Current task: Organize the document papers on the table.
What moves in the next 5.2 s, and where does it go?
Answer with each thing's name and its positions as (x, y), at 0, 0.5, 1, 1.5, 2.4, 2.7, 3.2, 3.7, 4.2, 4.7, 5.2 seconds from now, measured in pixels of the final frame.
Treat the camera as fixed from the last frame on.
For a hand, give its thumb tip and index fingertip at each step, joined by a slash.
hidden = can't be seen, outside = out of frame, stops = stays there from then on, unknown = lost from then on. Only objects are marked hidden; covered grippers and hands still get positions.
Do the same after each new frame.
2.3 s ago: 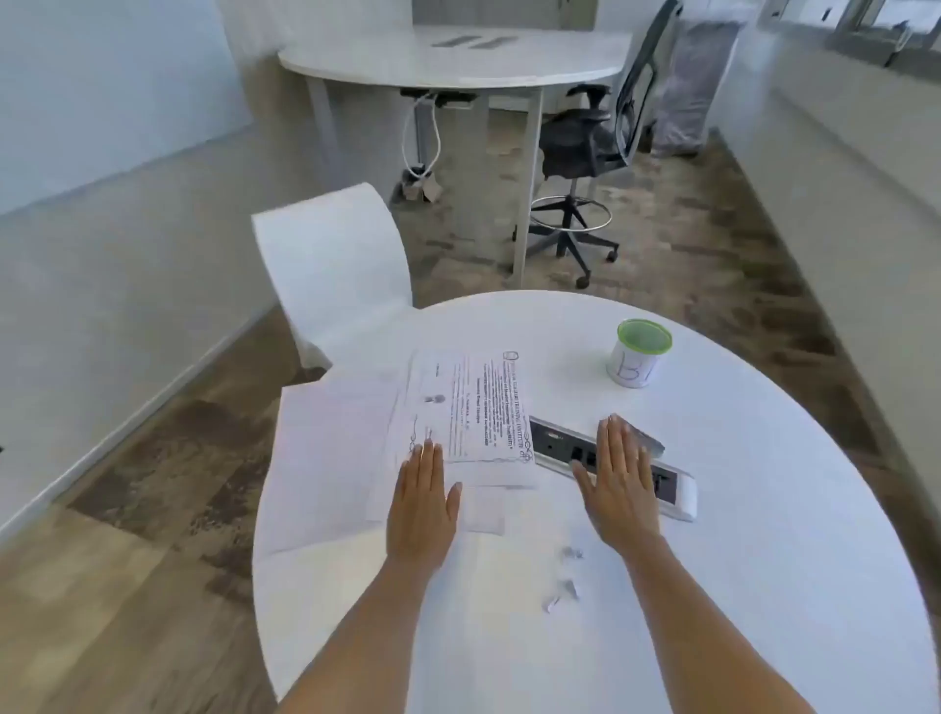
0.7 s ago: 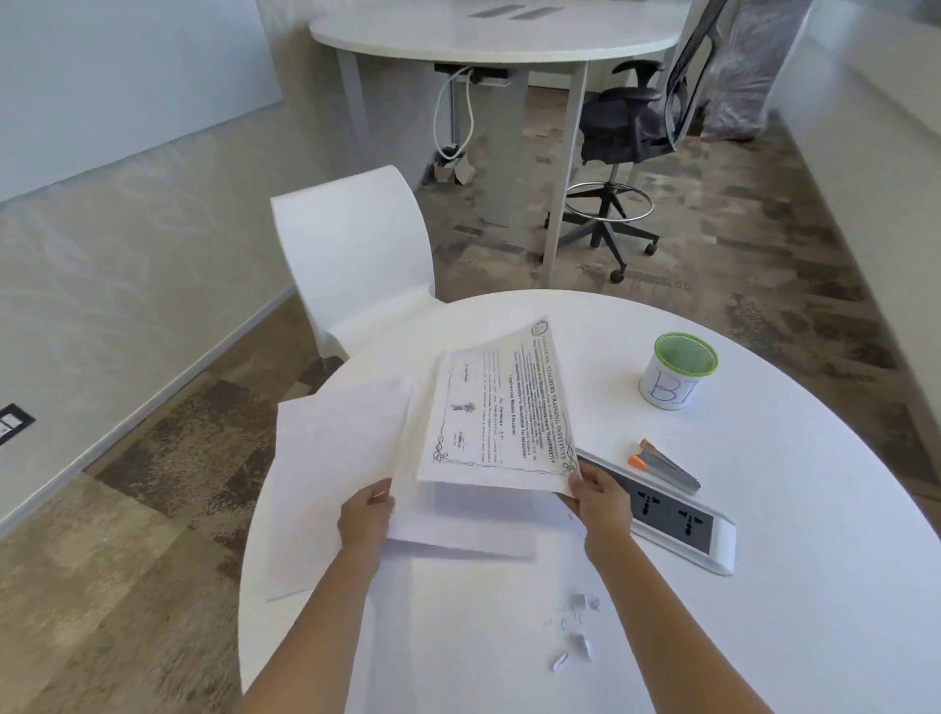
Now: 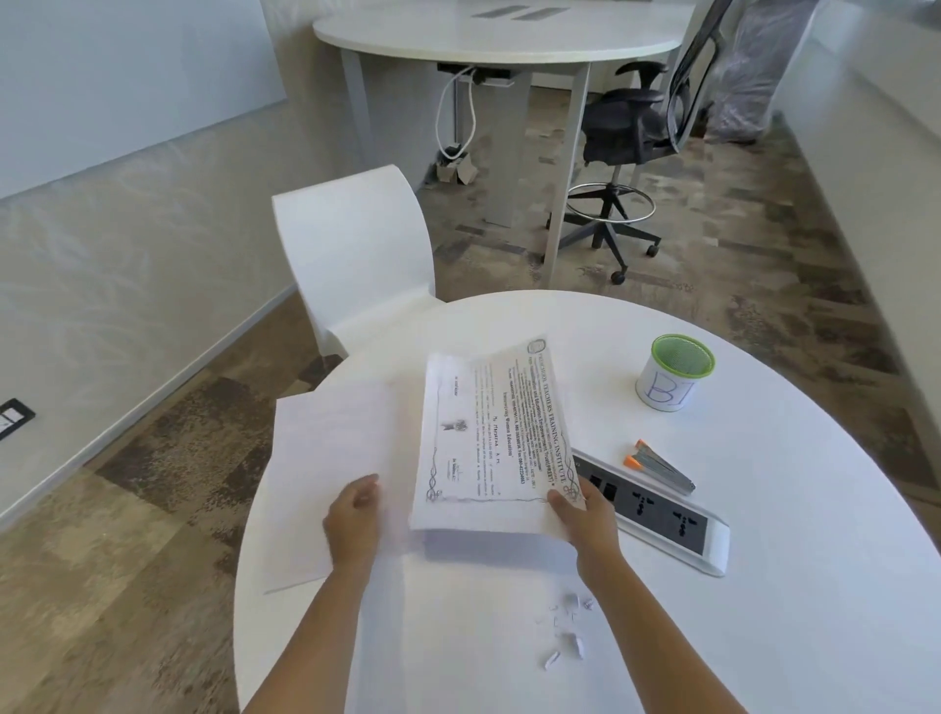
stack of papers with printed certificate: (493, 439) (513, 432) (471, 428) (461, 475) (478, 391) (469, 415) (472, 423) (479, 450) (430, 366) (493, 432) (490, 398)
plain white paper sheet: (326, 471) (336, 477) (363, 432) (380, 466) hidden hidden hidden hidden hidden hidden hidden
left hand: (372, 496)/(374, 479) (278, 527)/(262, 544) (337, 481)/(328, 477) (367, 525)/(370, 514) (421, 494)/(409, 450) (404, 456)/(394, 417) (423, 461)/(409, 425) (424, 442)/(431, 428) (373, 410)/(374, 392) (363, 445)/(352, 423) (394, 470)/(387, 447)
right hand: (551, 494)/(556, 476) (571, 489)/(573, 468) (535, 485)/(544, 461) (525, 527)/(533, 502) (535, 455)/(538, 425) (529, 459)/(533, 429) (518, 467)/(519, 439) (547, 422)/(557, 390) (555, 447)/(562, 432) (563, 464)/(567, 447) (569, 443)/(570, 427)

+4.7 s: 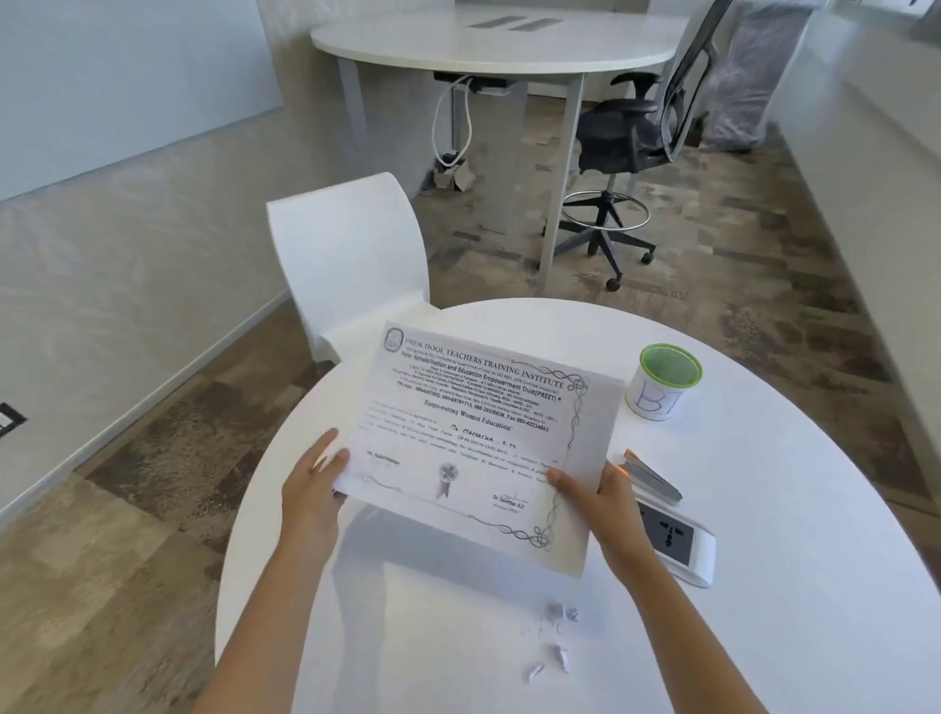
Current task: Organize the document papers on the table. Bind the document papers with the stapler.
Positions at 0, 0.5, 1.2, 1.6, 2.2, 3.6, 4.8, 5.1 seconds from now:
stack of papers with printed certificate: (478, 442) (475, 408) (473, 450) (503, 434) (492, 436) (469, 438) (491, 470) (496, 474)
grey and orange stapler: (651, 480) (651, 480) (651, 480) (651, 480) (651, 480) (643, 433) (520, 360) (526, 357)
left hand: (349, 454)/(339, 431) (379, 479)/(373, 456) (384, 478)/(392, 468) (379, 456)/(380, 445) (354, 411)/(364, 398) (414, 339)/(408, 321) (475, 364)/(474, 350) (484, 356)/(478, 348)
right hand: (548, 474)/(552, 456) (554, 454)/(555, 437) (546, 481)/(551, 477) (575, 469)/(584, 461) (541, 502)/(554, 488) (640, 434)/(639, 428) (478, 375)/(477, 337) (483, 375)/(486, 343)

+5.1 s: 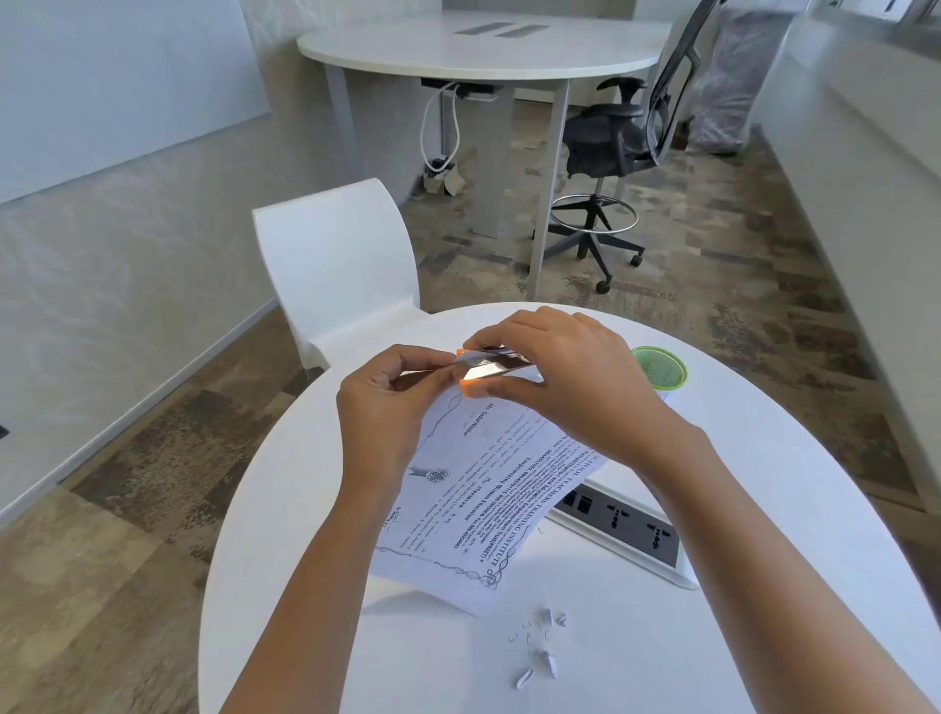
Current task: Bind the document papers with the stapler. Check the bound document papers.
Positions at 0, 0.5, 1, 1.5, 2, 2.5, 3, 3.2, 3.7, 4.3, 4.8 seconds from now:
stack of papers with printed certificate: (476, 481) (479, 486) (482, 486) (478, 484) (475, 484) (488, 471) (502, 460) (489, 464) (477, 452) (487, 447) (508, 425)
grey and orange stapler: (494, 367) (498, 367) (493, 366) (495, 359) (495, 358) (518, 329) (532, 330) (575, 308) (626, 453) (639, 477) (639, 477)
left hand: (463, 364)/(457, 356) (465, 364)/(458, 356) (467, 370)/(458, 364) (470, 365)/(461, 352) (471, 370)/(450, 364) (464, 354)/(459, 331) (447, 346)/(448, 337) (440, 347)/(441, 339) (431, 347)/(435, 335) (439, 346)/(446, 337) (424, 335)/(444, 325)
right hand: (460, 383)/(464, 351) (462, 382)/(469, 357) (464, 383)/(471, 357) (469, 378)/(476, 351) (478, 378)/(481, 355) (502, 330)/(492, 323) (499, 350)/(508, 338) (559, 305)/(553, 315) (627, 469)/(624, 449) (619, 422)/(617, 415) (607, 400)/(585, 392)

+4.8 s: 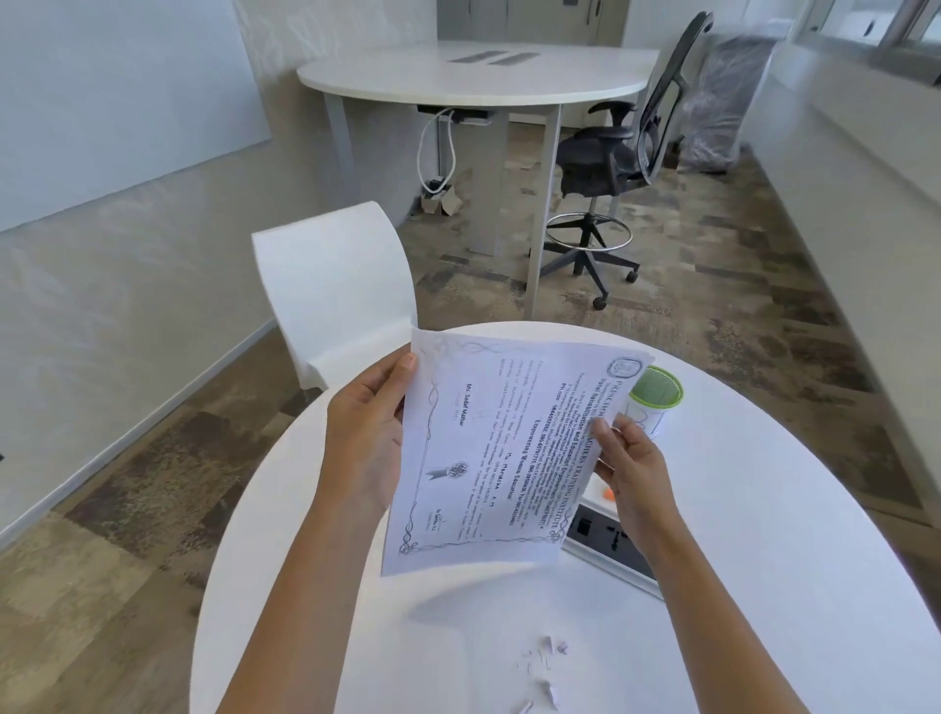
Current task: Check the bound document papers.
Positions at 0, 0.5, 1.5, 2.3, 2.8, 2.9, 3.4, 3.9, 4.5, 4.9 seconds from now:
stack of papers with printed certificate: (503, 449) (502, 463) (495, 440) (485, 439) (496, 446) (498, 429) (517, 413) (484, 376) (512, 399) (471, 383)
left hand: (418, 361)/(437, 351) (429, 360)/(427, 338) (367, 356)/(383, 361) (356, 360)/(373, 365) (485, 353)/(519, 341) (479, 343)/(510, 348) (420, 332)/(430, 337) (363, 322)/(361, 305) (391, 425)/(392, 405) (381, 418)/(381, 403)
right hand: (601, 422)/(580, 414) (595, 393)/(602, 367) (568, 363)/(548, 346) (600, 343)/(576, 352) (544, 347)/(501, 340) (531, 354)/(482, 339) (605, 379)/(615, 361) (590, 448)/(597, 444) (596, 441)/(594, 425) (545, 459)/(560, 437)

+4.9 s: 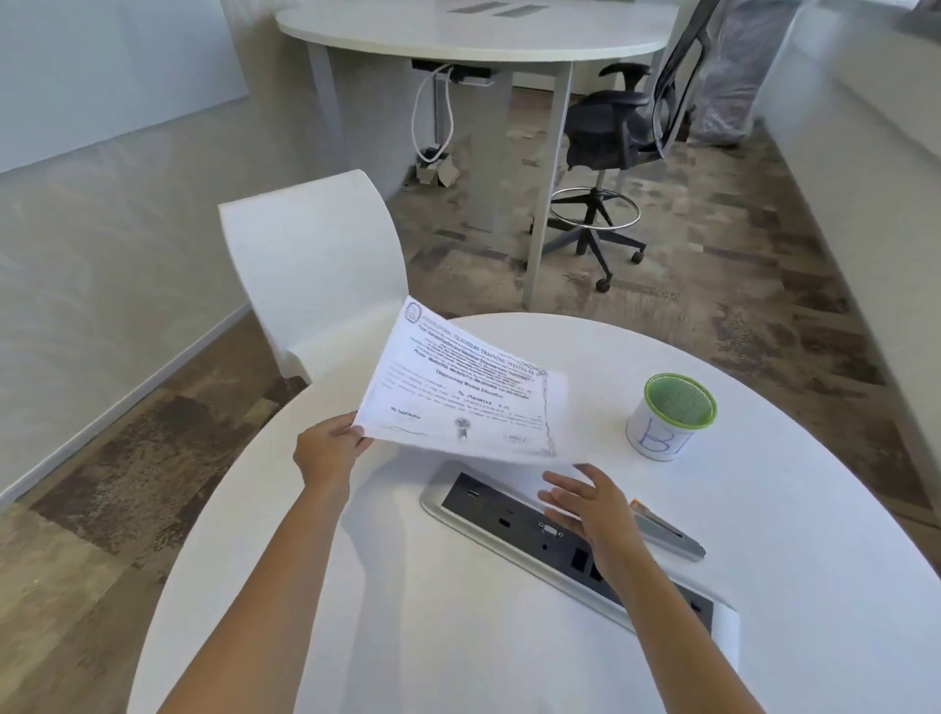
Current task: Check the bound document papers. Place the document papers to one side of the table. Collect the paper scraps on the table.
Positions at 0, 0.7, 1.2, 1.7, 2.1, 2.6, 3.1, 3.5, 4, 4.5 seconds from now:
left hand: (360, 436)/(361, 417) (366, 413)/(365, 400) (369, 410)/(367, 406) (372, 417)/(366, 409) (378, 425)/(370, 412) (402, 488)/(386, 459) (457, 656)/(444, 605) outside outside outside
right hand: (554, 491)/(571, 461) (564, 453)/(575, 442) (563, 462)/(564, 447) (549, 466)/(554, 448) (551, 468)/(552, 451) (558, 504)/(558, 489) (583, 640)/(579, 606) outside outside outside

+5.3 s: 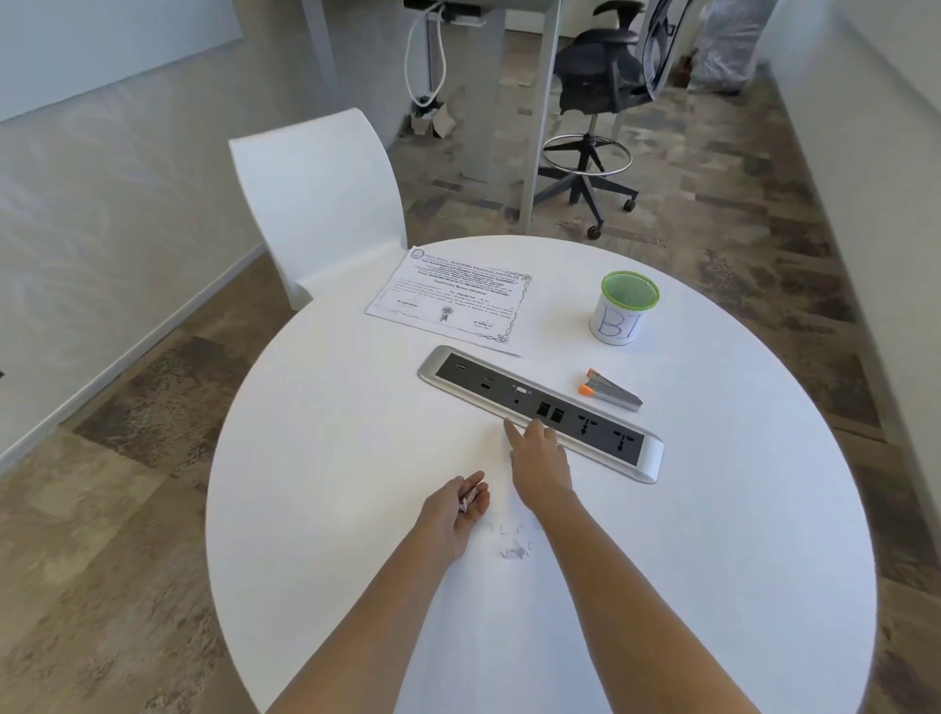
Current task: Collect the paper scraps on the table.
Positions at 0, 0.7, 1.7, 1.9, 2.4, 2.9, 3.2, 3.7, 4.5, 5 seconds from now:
small white paper scraps: (468, 499) (467, 500) (462, 525) (462, 526) (466, 531) (483, 523) (472, 518) (461, 513) stops
left hand: (463, 481)/(485, 479) (461, 484)/(484, 484) (457, 516)/(480, 516) (457, 521)/(481, 520) (462, 525)/(485, 525) (482, 518)/(497, 520) (473, 512)/(492, 510) (456, 506)/(480, 502) (453, 508)/(473, 507) (454, 510)/(474, 507)
right hand: (520, 455)/(512, 414) (533, 480)/(510, 462) (511, 551)/(498, 528) (521, 560)/(507, 553) (525, 515)/(520, 512) (505, 522)/(487, 515) (545, 521)/(527, 501) (523, 551)/(510, 520) (522, 516)/(507, 489) (522, 571)/(506, 566)

